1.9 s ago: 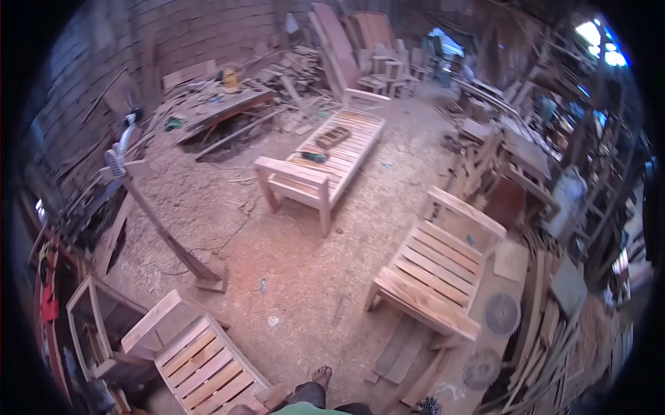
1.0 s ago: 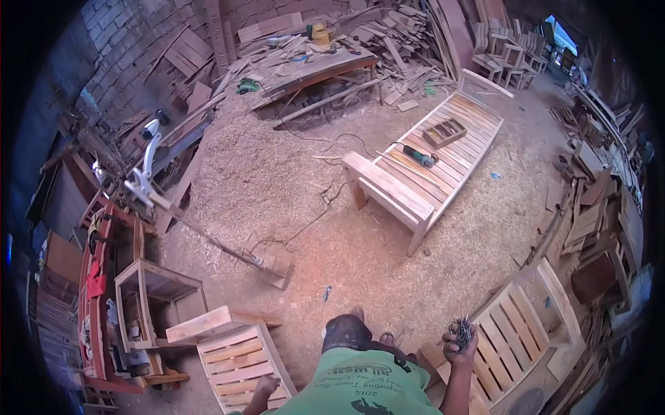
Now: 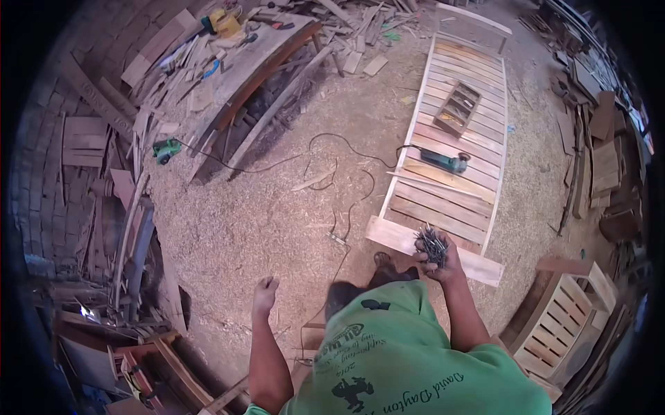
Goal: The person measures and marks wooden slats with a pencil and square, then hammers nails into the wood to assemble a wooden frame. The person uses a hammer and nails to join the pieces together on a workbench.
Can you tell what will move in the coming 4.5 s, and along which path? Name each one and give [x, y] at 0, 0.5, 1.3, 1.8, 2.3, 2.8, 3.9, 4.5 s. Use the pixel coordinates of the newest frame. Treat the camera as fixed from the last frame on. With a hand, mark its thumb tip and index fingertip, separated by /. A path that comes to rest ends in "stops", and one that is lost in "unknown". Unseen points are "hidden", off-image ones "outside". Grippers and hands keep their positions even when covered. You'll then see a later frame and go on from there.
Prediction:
handful of dark nails: [432, 246] [367, 186] [402, 144] [422, 118] [429, 90] [434, 97] [310, 19] [246, 70]
wooden compartment box: [457, 108] [457, 108] [457, 108] [457, 108] [451, 117] [408, 73] [257, 68] [245, 51]
left hand: [276, 280]/[273, 277] [238, 273]/[238, 278] [357, 104]/[354, 107] [430, 111]/[428, 112] [436, 118]/[437, 117] [395, 79]/[393, 84] [260, 72]/[267, 75] [225, 66]/[232, 64]
right hand: [438, 230]/[424, 233] [364, 162]/[349, 158] [415, 119]/[408, 110] [444, 103]/[436, 97] [449, 87]/[443, 78] [444, 76]/[435, 67] [297, 9]/[290, 12] [234, 57]/[229, 60]

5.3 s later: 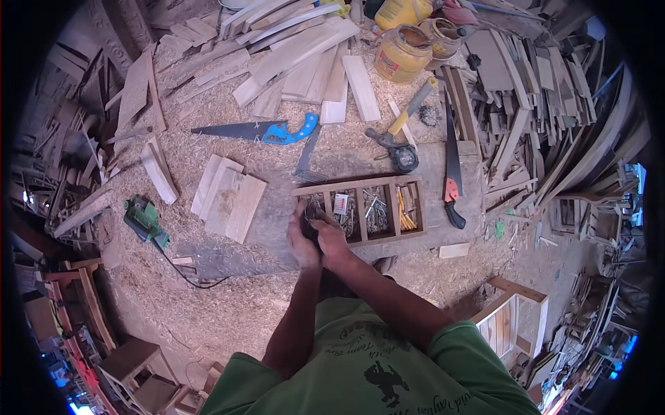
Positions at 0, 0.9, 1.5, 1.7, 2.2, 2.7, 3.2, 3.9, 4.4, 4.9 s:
handful of dark nails: [311, 220] hidden hidden [171, 157] stops
wooden compartment box: [361, 212] [361, 212] [361, 212] [361, 213] [362, 211] [341, 209] [195, 127] [204, 119] stops
left hand: [289, 218]/[301, 202] [335, 217]/[323, 196] [320, 212]/[300, 196] [303, 222]/[280, 216] [312, 241]/[305, 233] [279, 233]/[276, 221] [173, 187]/[174, 184] [186, 178]/[184, 173] [198, 198]/[185, 191] [342, 335]/[331, 330]
right hand: [313, 220]/[308, 210] [370, 222]/[361, 218] [438, 205]/[429, 200] [426, 208]/[421, 201] [413, 211]/[413, 203] [402, 212]/[403, 210] [244, 92]/[252, 86] [234, 62]/[220, 75] unknown

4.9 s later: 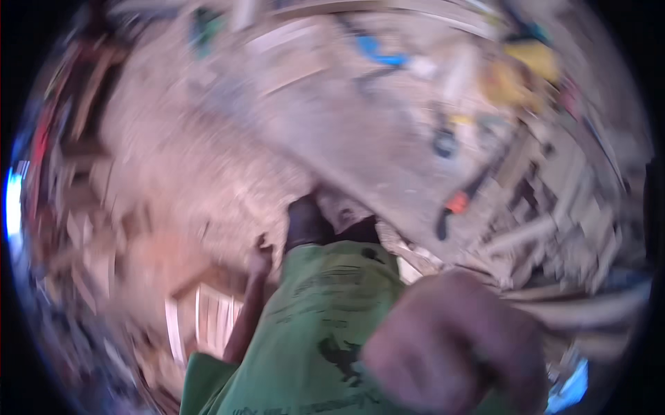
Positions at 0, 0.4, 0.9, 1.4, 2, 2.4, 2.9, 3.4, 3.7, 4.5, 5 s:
long wooden slat: hidden hidden [190, 311] [189, 308] [195, 319] [221, 329] [205, 322] [220, 326] [238, 318] [311, 261] [322, 199]
long thin wooden slat: hidden [227, 321] [227, 321] [227, 321] [227, 321] [227, 324] [216, 311] [230, 307] [244, 301] [343, 234] [344, 213]
left hand: [269, 245]/[264, 234] [282, 328]/[279, 325] [244, 303]/[245, 302] [202, 296]/[198, 293] [212, 309]/[209, 302] [234, 307]/[229, 304] [229, 293]/[225, 290] [268, 286]/[264, 279] [301, 278]/[295, 265] [262, 217]/[263, 208] [279, 176]/[291, 172]
right hand: [533, 392]/[517, 402] [318, 381]/[310, 377] [243, 367]/[248, 360] [245, 349]/[256, 342] [254, 349]/[261, 335] [267, 344]/[276, 335] [236, 306]/[244, 292] [274, 269]/[278, 264] [326, 249]/[324, 242] [452, 238]/[451, 214] [455, 250]/[459, 228]

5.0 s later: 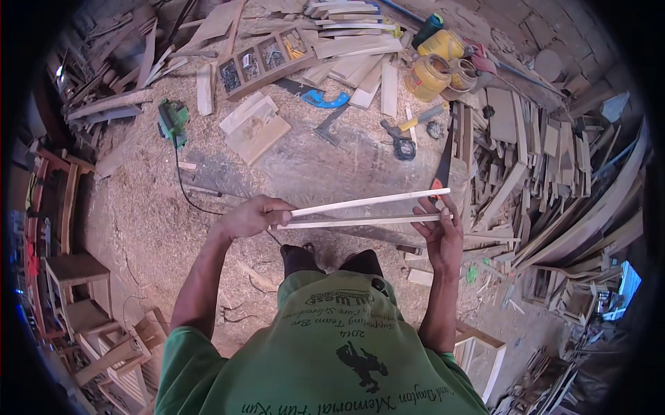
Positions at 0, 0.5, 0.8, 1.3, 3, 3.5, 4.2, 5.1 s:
long wooden slat: [338, 205] [342, 195] [361, 184] [378, 193] [350, 184] [352, 180] stops
long thin wooden slat: [353, 222] [355, 210] [374, 198] [366, 171] [359, 176] stops
yellow pencil: hidden hidden hidden hidden hidden [387, 214] [372, 188] [374, 189]
left hand: [290, 219]/[297, 215] [294, 207]/[296, 212] [315, 202]/[324, 180] [338, 196]/[353, 181] [330, 189]/[336, 180] [338, 187]/[343, 174] stops
right hand: [446, 209]/[441, 193] [442, 193]/[433, 184] [447, 187]/[438, 180] [463, 193]/[451, 184] [545, 164]/[545, 135] [380, 207]/[380, 208] [366, 187]/[367, 180] [368, 185]/[367, 181]

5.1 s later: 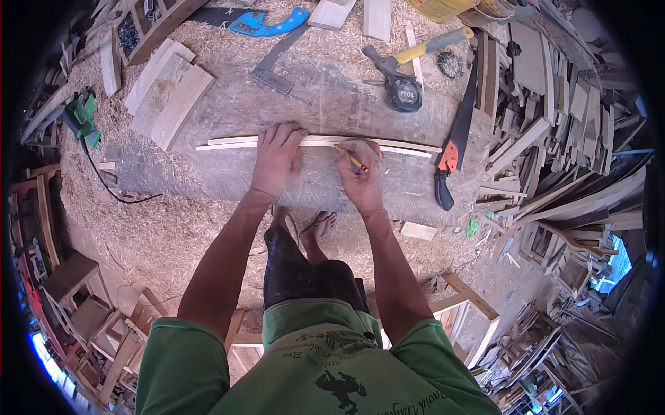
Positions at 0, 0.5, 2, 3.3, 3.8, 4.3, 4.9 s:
long thin wooden slat: [324, 138] [324, 138] [324, 138] [324, 138] [327, 137] [347, 134] [347, 134]
yellow pencil: [352, 160] [350, 161] [366, 164] [365, 167] [425, 183] [406, 165] [406, 164]
left hand: [299, 151]/[306, 131] [299, 151]/[306, 132] [298, 153]/[305, 133] [297, 154]/[305, 133] [271, 159]/[281, 137] [361, 60]/[379, 49] [390, 29]/[402, 27]
right hand: [343, 155]/[341, 147] [340, 157]/[340, 151] [358, 159]/[357, 151] [357, 159]/[357, 151] [424, 165]/[424, 154] [395, 163]/[408, 149] [391, 164]/[407, 150]

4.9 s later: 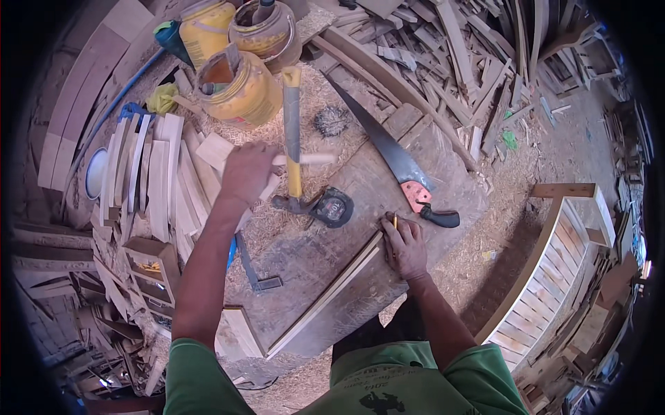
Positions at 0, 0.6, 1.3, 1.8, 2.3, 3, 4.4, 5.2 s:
short wooden stick: [288, 160] [285, 255] [320, 268] [341, 263] stops
yellow pencil: [396, 226] [398, 225] [397, 231] [396, 232] [396, 233] [397, 234] [392, 251] [391, 251]
left hand: [268, 169]/[270, 156] [283, 250]/[290, 264] [323, 273]/[317, 258] [345, 266]/[341, 250] [343, 263]/[342, 250] [357, 264]/[344, 252] [362, 267]/[345, 253] [362, 267]/[345, 252]
right hand: [387, 238]/[384, 218] [389, 233]/[385, 216] [387, 231]/[385, 217] [384, 230]/[384, 220] [384, 231]/[383, 221] [385, 232]/[383, 221] [384, 253]/[375, 247] [383, 253]/[375, 248]

